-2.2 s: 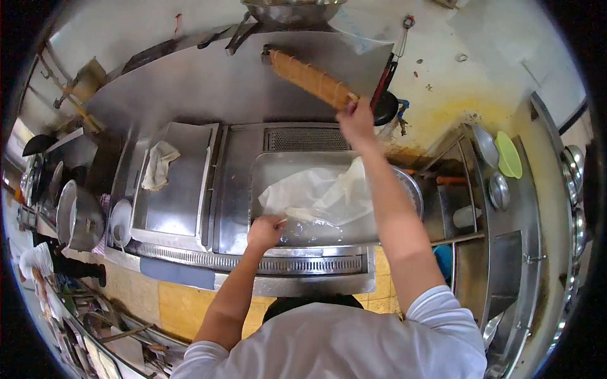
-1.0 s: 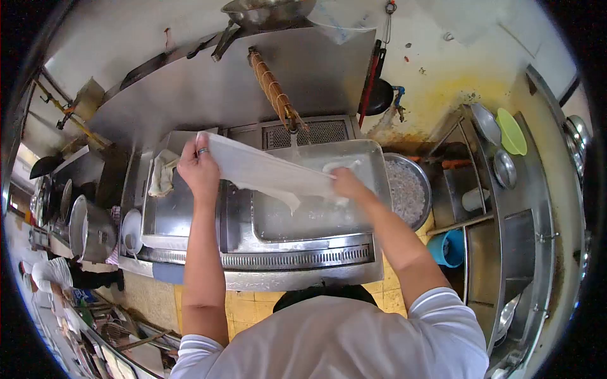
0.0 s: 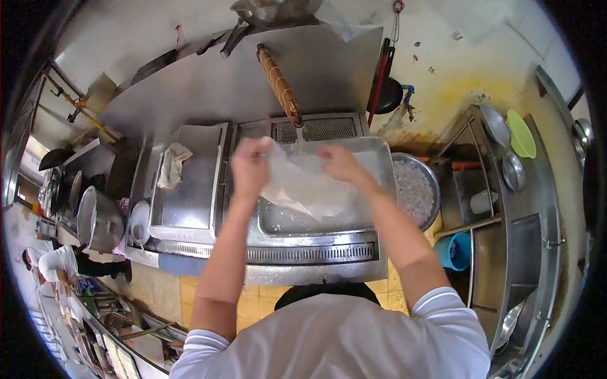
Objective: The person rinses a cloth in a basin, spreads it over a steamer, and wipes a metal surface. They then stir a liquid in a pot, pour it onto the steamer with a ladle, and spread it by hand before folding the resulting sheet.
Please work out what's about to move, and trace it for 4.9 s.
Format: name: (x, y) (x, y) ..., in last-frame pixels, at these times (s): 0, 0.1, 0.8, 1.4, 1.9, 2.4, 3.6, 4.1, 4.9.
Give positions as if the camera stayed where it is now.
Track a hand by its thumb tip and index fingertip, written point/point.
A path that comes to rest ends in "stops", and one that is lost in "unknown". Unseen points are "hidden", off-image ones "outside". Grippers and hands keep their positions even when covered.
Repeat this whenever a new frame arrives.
large thin white cloth: (305, 189) (310, 199) (300, 184) (297, 198) (280, 185) (277, 185) (295, 186) (295, 183) (291, 185)
left hand: (259, 154)/(266, 144) (282, 150)/(285, 142) (249, 151)/(254, 140) (270, 147)/(276, 138) (214, 151)/(218, 136) (195, 142)/(198, 143) (229, 144)/(232, 138) (236, 147)/(240, 139) (233, 146)/(238, 137)
right hand: (324, 162)/(319, 157) (291, 159)/(285, 151) (331, 165)/(328, 161) (298, 169)/(292, 166) (317, 179)/(313, 179) (341, 172)/(338, 168) (358, 179)/(357, 177) (349, 170)/(347, 166) (334, 166)/(332, 164)

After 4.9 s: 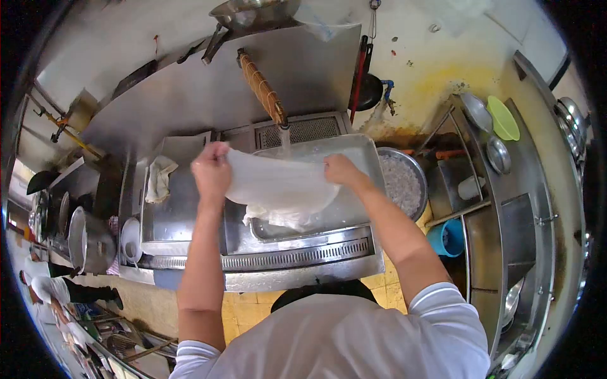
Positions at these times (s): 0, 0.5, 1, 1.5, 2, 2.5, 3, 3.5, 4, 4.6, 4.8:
large thin white cloth: (281, 188) (288, 198) (285, 195) (291, 198) (281, 198) (290, 188) (293, 192) (285, 199) (279, 186) (282, 187) (298, 198)
left hand: (221, 153)/(225, 144) (238, 165)/(243, 155) (220, 177)/(217, 180) (302, 162)/(296, 156) (284, 143)/(287, 132) (247, 143)/(249, 137) (261, 154)/(268, 144) (263, 144)/(269, 133) (235, 144)/(239, 133) (219, 145)/(221, 137) (297, 141)/(293, 144)
right hand: (321, 165)/(319, 164) (320, 167)/(319, 166) (334, 163)/(334, 163) (300, 145)/(298, 141) (280, 160)/(272, 158) (337, 172)/(333, 166) (296, 158)/(289, 151) (273, 160)/(269, 160) (287, 172)/(285, 170) (333, 170)/(333, 173) (298, 150)/(297, 157)

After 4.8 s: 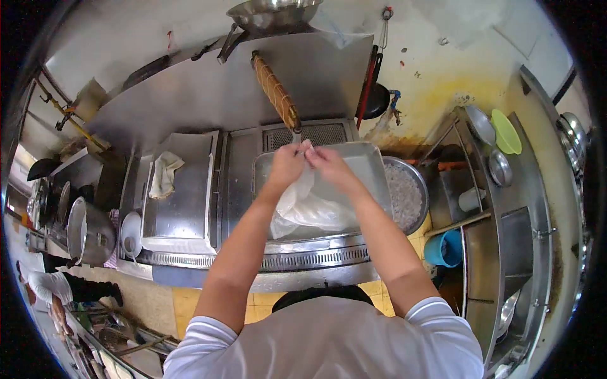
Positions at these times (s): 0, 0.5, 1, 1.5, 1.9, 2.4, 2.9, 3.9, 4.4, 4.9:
swivel faucet spout wrapped in brown cloth: (276, 91) (276, 91) (276, 91) (276, 91) (276, 91) (260, 98) (294, 74) (259, 145) hidden hidden
large thin white cloth: (303, 202) (337, 185) (314, 196) (325, 187) (324, 182) (324, 182) (324, 182) (324, 182) hidden hidden
left hand: (308, 145)/(303, 148) (296, 196)/(297, 195) (199, 190)/(198, 190) (300, 151)/(291, 146) (300, 164)/(299, 164) (293, 203)/(294, 199) (262, 248)/(261, 248) (230, 347)/(230, 345) outside outside
right hand: (308, 154)/(306, 160) (390, 111)/(385, 117) (470, 142)/(464, 141) (357, 149)/(355, 145) (294, 175)/(292, 178) (292, 119)/(306, 112) (350, 80)/(354, 75) (232, 329)/(224, 313) outside outside

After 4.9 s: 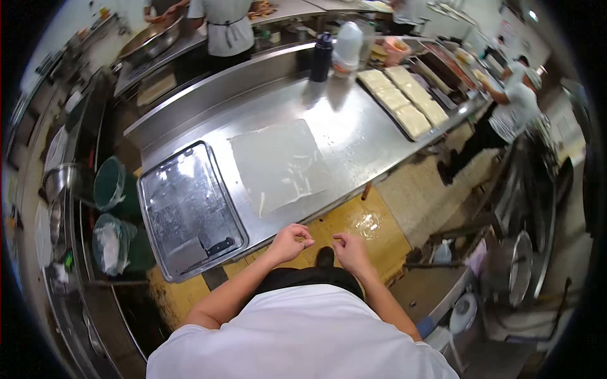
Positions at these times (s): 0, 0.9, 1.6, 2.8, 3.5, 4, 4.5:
left hand: (313, 243)/(308, 238) (231, 139)/(225, 141) (235, 136)/(231, 135) (236, 131)/(233, 132) (232, 139)/(231, 139) (244, 167)/(244, 164) (229, 153)/(226, 150)
right hand: (334, 245)/(335, 238) (334, 162)/(337, 155) (319, 139)/(322, 133) (289, 121)/(288, 124) (303, 116)/(303, 117) (294, 149)/(293, 137) (259, 167)/(264, 148)

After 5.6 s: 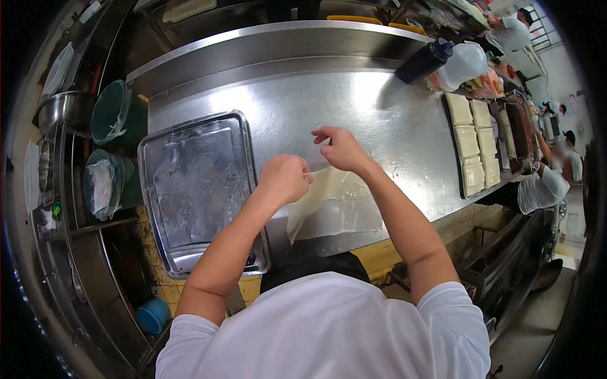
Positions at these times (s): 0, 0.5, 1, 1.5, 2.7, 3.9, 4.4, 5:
translucent steamed rice sheet: (327, 197) (331, 198) (335, 198) (345, 216) (331, 236) (387, 255) (252, 320) (157, 233)
left hand: (306, 179)/(303, 178) (296, 169)/(290, 168) (298, 174)/(292, 168) (295, 201)/(290, 196) (282, 229)/(278, 221) (404, 259)/(388, 262) (222, 299)/(210, 296) (188, 215)/(183, 212)
right hand: (325, 148)/(314, 134) (350, 173)/(342, 172) (378, 171)/(375, 171) (394, 194)/(392, 192) (291, 224)/(294, 217) (389, 260)/(387, 252) (318, 243)/(316, 234) (205, 211)/(202, 215)

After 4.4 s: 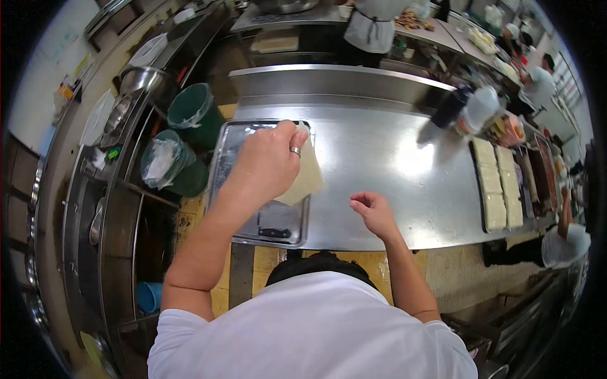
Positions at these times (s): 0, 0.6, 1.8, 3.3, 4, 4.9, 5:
translucent steamed rice sheet: (303, 175) (225, 173) (262, 179) (252, 178) stops
left hand: (300, 134)/(288, 142) (262, 158)/(257, 157) (229, 174)/(225, 180) (219, 178)/(212, 167) (219, 167)/(218, 166) (209, 177)/(208, 172) (209, 177)/(208, 171)
right hand: (353, 202)/(353, 199) (273, 163)/(267, 171) (297, 169)/(298, 169) (293, 166)/(295, 158) (297, 174)/(300, 166) (304, 191)/(312, 182) (304, 191)/(312, 182)

